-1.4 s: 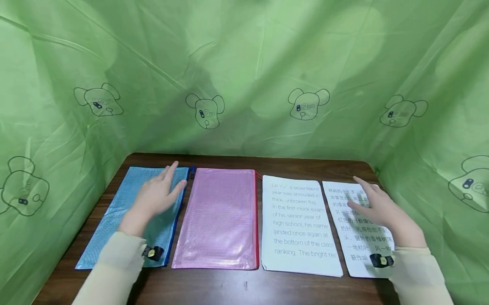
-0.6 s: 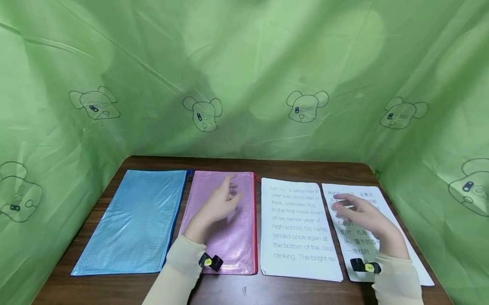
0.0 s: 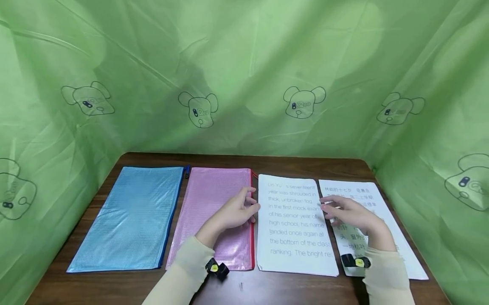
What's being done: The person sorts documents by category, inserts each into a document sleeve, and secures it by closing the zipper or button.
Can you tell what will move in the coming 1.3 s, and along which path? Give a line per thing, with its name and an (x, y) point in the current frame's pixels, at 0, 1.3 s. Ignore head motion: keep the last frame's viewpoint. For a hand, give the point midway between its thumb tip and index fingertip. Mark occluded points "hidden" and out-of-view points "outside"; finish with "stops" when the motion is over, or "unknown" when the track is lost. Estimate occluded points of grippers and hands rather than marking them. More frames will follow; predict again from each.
white paper stack with English text: (293, 222) (292, 207)
right hand: (321, 207) (320, 194)

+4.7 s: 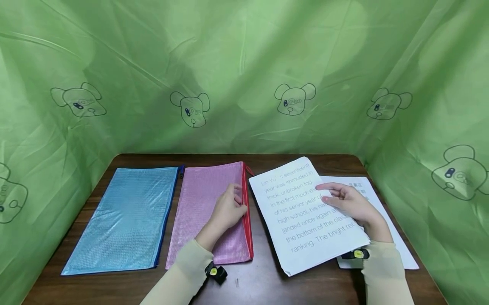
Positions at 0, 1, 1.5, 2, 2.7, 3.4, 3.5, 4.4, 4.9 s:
white paper stack with English text: (303, 213) (290, 210) (284, 204) (279, 203) (260, 199) (244, 200) (244, 201) (238, 202) (229, 202)
right hand: (319, 195) (305, 192) (300, 188) (295, 187) (280, 184) (264, 189) (266, 188) (267, 190) (261, 192)

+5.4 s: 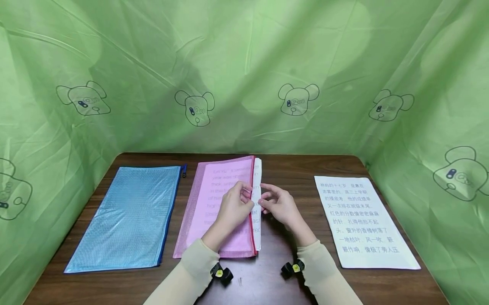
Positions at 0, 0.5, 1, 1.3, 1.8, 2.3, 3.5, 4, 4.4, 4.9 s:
left hand: (249, 198) (253, 199) (252, 199) (251, 199) (251, 199) (248, 197) (238, 162) (241, 160) (243, 163) (245, 162)
right hand: (258, 194) (254, 198) (255, 198) (253, 198) (257, 196) (265, 192) (266, 169) (261, 166) (259, 167) (256, 165)

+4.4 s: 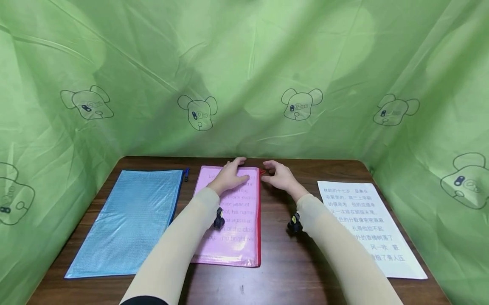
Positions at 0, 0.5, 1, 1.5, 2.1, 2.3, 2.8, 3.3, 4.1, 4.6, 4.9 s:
right hand: (262, 171) (259, 169) (257, 167) (256, 170) (256, 171) (256, 171) (256, 171) (257, 172) (257, 181) (259, 185) (260, 191)

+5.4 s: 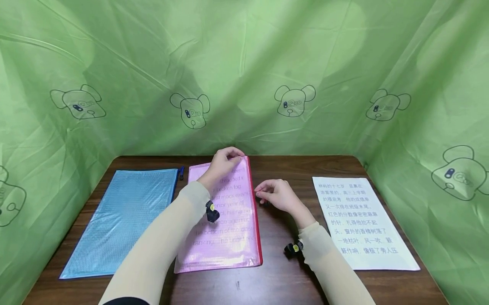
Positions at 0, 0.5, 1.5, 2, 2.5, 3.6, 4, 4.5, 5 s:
white paper stack with English text: (219, 211) (218, 210) (218, 209) (217, 209) (216, 207) (213, 204) (213, 202) (214, 205) (220, 208)
pink mesh zipper document sleeve: (219, 212) (218, 210) (218, 209) (217, 209) (216, 208) (213, 204) (213, 203) (214, 206) (219, 209)
left hand: (240, 157) (239, 155) (236, 152) (237, 152) (232, 150) (217, 143) (215, 144) (227, 148) (243, 155)
right hand: (255, 194) (255, 200) (257, 210) (258, 213) (259, 220) (272, 236) (272, 234) (286, 216) (334, 196)

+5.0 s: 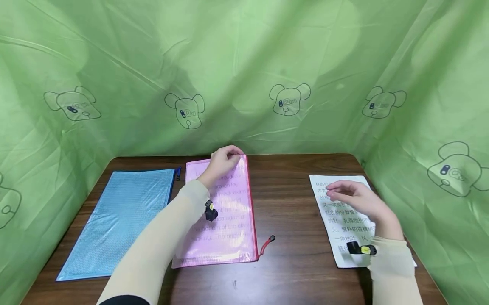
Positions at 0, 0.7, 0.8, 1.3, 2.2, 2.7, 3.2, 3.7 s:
white paper with Chinese text: (355, 218) (355, 218) (355, 218) (355, 218) (341, 213) (337, 212) (325, 202) (309, 192)
left hand: (240, 155) (270, 172) (278, 178) (304, 197) (316, 213) (310, 207) (298, 197) (279, 185)
right hand: (331, 194) (376, 198) (377, 199) (383, 203) (367, 205) (358, 205) (349, 197) (333, 190)

